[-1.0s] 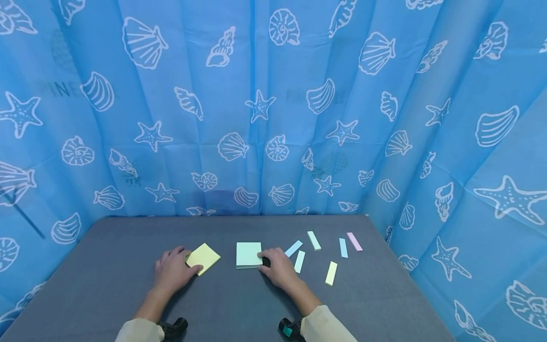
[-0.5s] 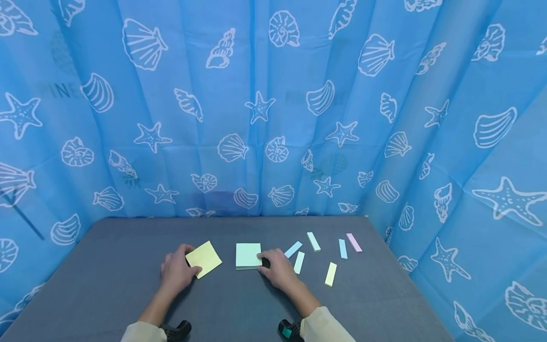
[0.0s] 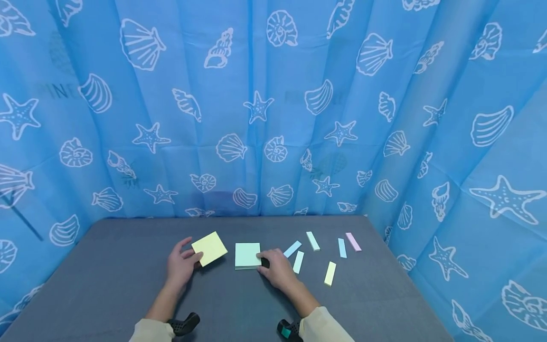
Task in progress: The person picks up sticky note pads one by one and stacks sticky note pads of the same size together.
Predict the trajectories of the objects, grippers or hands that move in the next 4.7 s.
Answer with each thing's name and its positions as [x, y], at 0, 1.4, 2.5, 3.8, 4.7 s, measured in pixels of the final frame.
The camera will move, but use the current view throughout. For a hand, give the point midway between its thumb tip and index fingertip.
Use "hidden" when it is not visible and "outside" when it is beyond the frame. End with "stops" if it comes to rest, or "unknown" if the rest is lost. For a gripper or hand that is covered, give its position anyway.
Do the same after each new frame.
yellow square sticky note pad: [209, 249] [243, 251] [248, 253] [248, 253] [246, 236]
green square sticky note pad: [247, 255] [247, 255] [248, 266] [247, 266] [246, 248]
left hand: [202, 245] [242, 253] [245, 263] [243, 263] [242, 245]
right hand: [262, 262] [262, 258] [260, 260] [260, 262] [260, 245]

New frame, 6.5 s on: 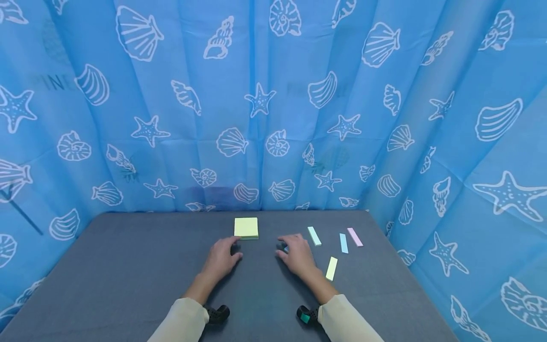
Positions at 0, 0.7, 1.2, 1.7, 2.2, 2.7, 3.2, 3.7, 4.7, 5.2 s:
narrow blue sticky note pad: hidden [291, 246] [292, 244] [289, 245] [276, 250] [264, 254] [260, 256] stops
left hand: [247, 247] [280, 252] [291, 253] [290, 254] [278, 257] [268, 262] stops
right hand: [282, 245] [297, 246] [298, 246] [295, 247] [281, 250] [269, 254] stops

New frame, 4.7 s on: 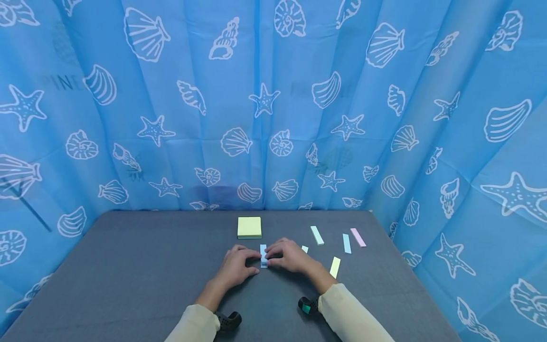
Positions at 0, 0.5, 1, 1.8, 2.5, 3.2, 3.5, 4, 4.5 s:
narrow green sticky note pad: [305, 250] [305, 250] [305, 250] [305, 250] [296, 253] [288, 248] stops
right hand: [271, 260] [271, 257] [271, 257] [299, 255] [300, 255] [293, 254] stops

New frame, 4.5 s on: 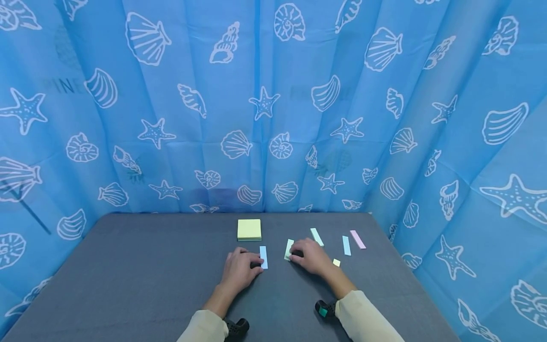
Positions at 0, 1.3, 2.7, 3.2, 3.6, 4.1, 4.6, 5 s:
narrow green sticky note pad: [289, 250] [288, 250] [268, 250] [266, 251] [264, 254] stops
right hand: [295, 255] [294, 245] [276, 243] [273, 244] [272, 246] [270, 249] [271, 248] [285, 252]

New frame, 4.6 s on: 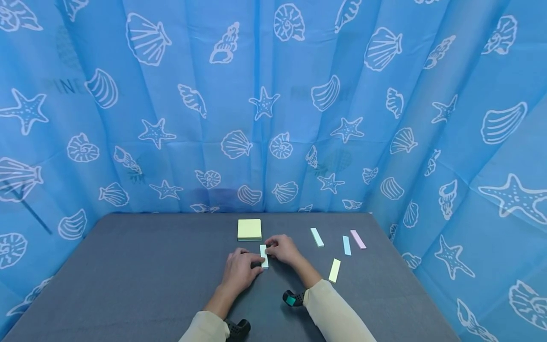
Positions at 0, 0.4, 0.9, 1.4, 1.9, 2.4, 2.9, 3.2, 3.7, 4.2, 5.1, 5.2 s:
narrow green sticky note pad: [317, 237] [317, 237] [317, 237] [317, 237] [315, 235] [311, 238] [299, 241] [292, 243] [286, 247] stops
right hand: [271, 248] [285, 252] [304, 240] [314, 235] [320, 237] [316, 240] [305, 243] [298, 245] [289, 253] stops

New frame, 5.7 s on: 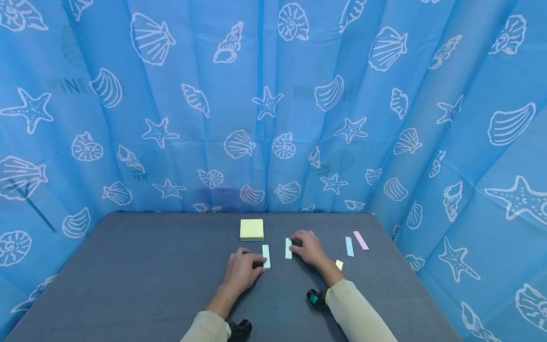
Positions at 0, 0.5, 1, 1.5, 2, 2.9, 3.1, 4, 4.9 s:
narrow green sticky note pad: [288, 248] [289, 248] [285, 251] [273, 247] [267, 250] stops
right hand: [295, 243] [295, 243] [291, 242] [279, 239] [273, 243] [276, 245] [286, 246] [322, 262] [338, 266]

